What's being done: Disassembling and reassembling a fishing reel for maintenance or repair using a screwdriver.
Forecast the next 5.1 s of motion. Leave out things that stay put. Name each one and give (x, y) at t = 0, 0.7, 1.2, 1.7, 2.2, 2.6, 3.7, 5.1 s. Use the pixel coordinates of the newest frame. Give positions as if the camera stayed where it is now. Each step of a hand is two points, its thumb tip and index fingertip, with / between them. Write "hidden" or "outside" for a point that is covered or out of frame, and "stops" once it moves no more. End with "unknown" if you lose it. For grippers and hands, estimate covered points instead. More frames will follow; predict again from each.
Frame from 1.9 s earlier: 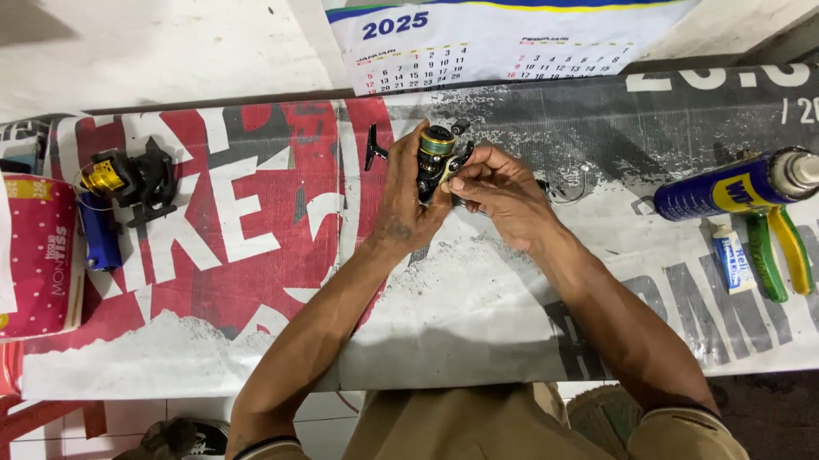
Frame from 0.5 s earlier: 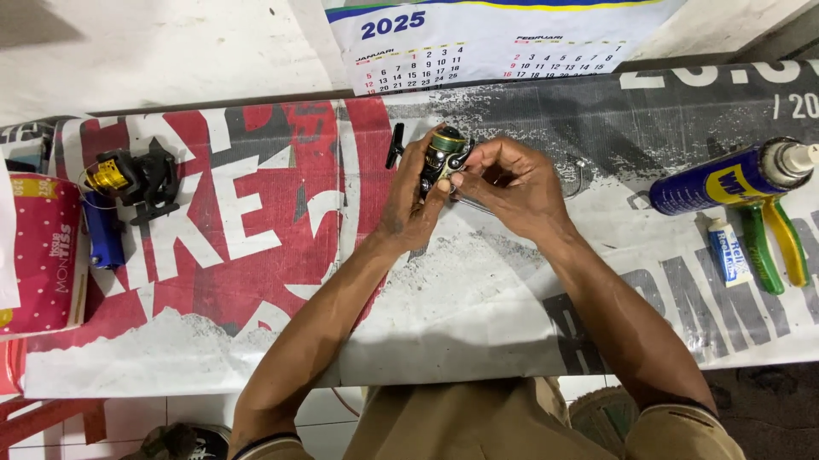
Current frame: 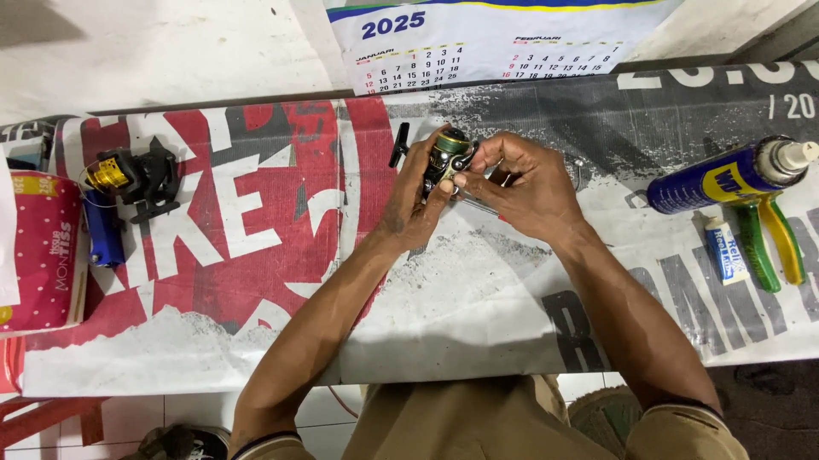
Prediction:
black and gold fishing reel with green line: (445, 161) (447, 162) (447, 160) (443, 156) (431, 150) (424, 149) stops
screwdriver with red and clear handle: (499, 216) (499, 216) (499, 216) (499, 216) (514, 222) (529, 218) (492, 202) (493, 204)
left hand: (447, 182)/(445, 128) (445, 179)/(446, 130) (446, 181)/(446, 128) (439, 178)/(445, 132) (426, 171)/(427, 123) (420, 165)/(414, 118) (423, 162)/(412, 113) (430, 169)/(413, 117)
right hand: (459, 179)/(472, 167) (461, 178)/(473, 164) (461, 179)/(474, 165) (495, 195)/(494, 166) (523, 235)/(522, 215) (546, 239)/(543, 216) (510, 218)/(509, 199) (510, 218)/(510, 197)

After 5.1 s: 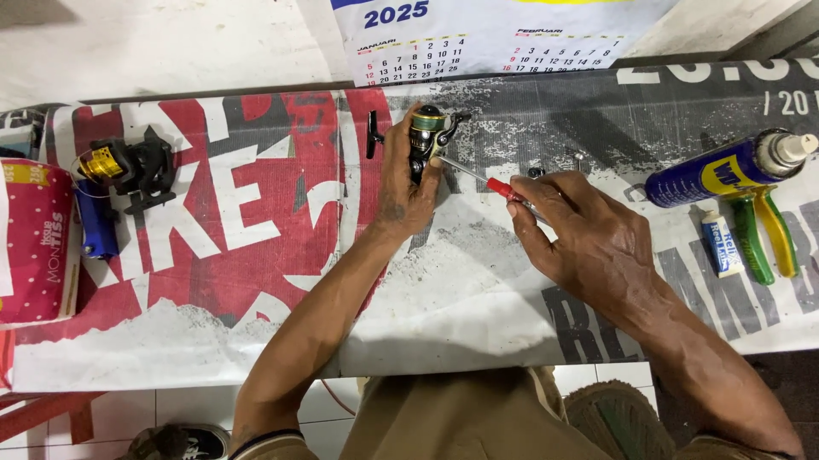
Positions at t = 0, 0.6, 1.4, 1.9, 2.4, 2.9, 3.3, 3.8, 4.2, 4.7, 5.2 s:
screwdriver with red and clear handle: (502, 188) (503, 188) (509, 190) (511, 189) stops
right hand: (514, 206)/(514, 185) (515, 207)/(515, 186) (515, 207)/(527, 189) (520, 207)/(532, 191) (518, 207)/(535, 189) (525, 206)/(544, 185) (526, 205)/(548, 183) (521, 199)/(541, 185) (519, 199)/(540, 183) (519, 195)/(535, 184) (521, 201)/(535, 188)

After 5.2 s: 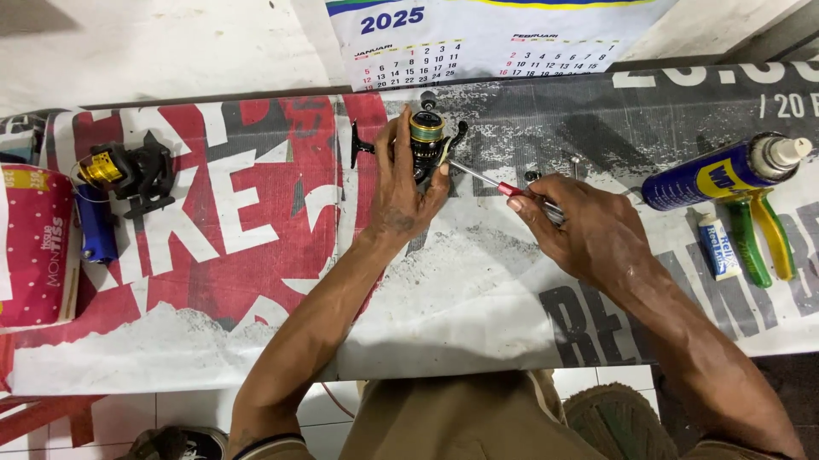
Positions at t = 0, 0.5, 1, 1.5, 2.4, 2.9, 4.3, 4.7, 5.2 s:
right hand: (516, 206)/(531, 193) (516, 209)/(530, 188) (522, 203)/(531, 197) (521, 208)/(534, 187) (521, 210)/(513, 192) (528, 216)/(513, 198) (513, 216)/(502, 189) (501, 216)/(493, 186) (500, 202)/(497, 179)

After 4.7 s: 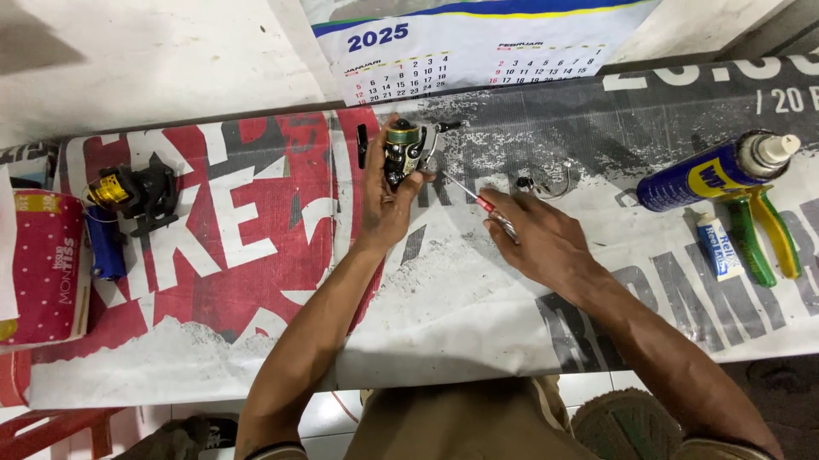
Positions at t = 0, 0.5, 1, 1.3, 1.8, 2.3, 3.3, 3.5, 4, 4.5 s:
black and gold fishing reel with green line: (404, 152) (407, 156) (406, 153) (411, 151) (430, 161) (444, 175) (425, 166) (433, 166) (441, 172) (440, 166)
left hand: (420, 175)/(391, 114) (422, 173)/(405, 125) (415, 172)/(401, 129) (418, 167)/(408, 124) (446, 181)/(424, 129) (428, 179)/(443, 141) (408, 172)/(417, 127) (406, 168)/(418, 127) (449, 190)/(430, 140) (465, 217)/(484, 196)
right hand: (492, 222)/(483, 193) (490, 209)/(485, 186) (470, 203)/(456, 186) (471, 181)/(462, 162) (467, 193)/(466, 172) (465, 187)/(466, 156) (445, 193)/(438, 173) (450, 193)/(440, 175) (464, 176)/(466, 141) (478, 152)/(469, 143)

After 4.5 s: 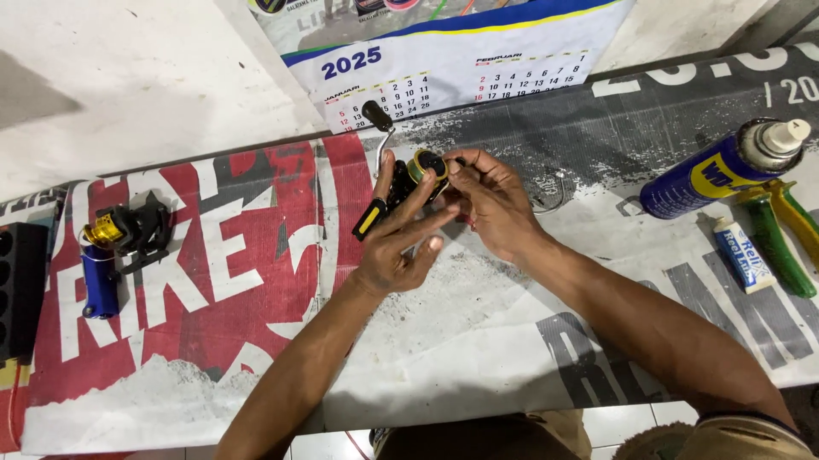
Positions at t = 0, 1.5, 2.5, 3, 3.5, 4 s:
black and gold fishing reel with green line: (412, 183) (397, 201) (402, 193) (400, 194) (398, 201) (396, 200)
left hand: (438, 234)/(456, 211) (361, 178)/(404, 160) (371, 167)/(413, 196) (363, 180)/(411, 209) (352, 170)/(402, 188) (370, 196)/(401, 185)
right hand: (454, 166)/(446, 159) (425, 202)/(418, 179) (437, 179)/(431, 174) (441, 179)/(440, 164) (433, 197)/(424, 172) (413, 205)/(424, 209)

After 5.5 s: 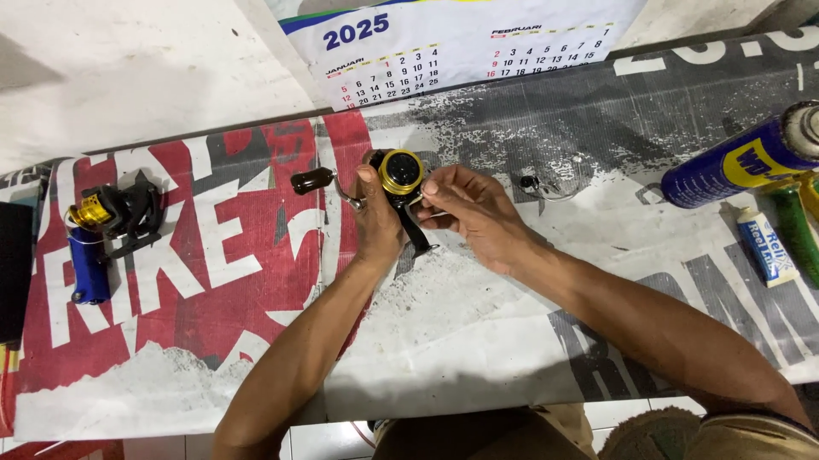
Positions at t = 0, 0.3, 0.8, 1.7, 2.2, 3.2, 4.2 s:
black and gold fishing reel with green line: (401, 183) (383, 178) (394, 184) (412, 193) (408, 190) (366, 173) (387, 179)
left hand: (373, 170)/(404, 152) (344, 155)/(391, 156) (355, 167)/(395, 160) (380, 175)/(407, 165) (373, 179)/(404, 167) (323, 155)/(378, 158) (345, 154)/(390, 166)
right hand: (425, 186)/(426, 186) (486, 151)/(469, 165) (498, 174)/(467, 178) (474, 214)/(470, 181) (467, 227)/(464, 175) (470, 149)/(474, 112) (454, 173)/(441, 170)

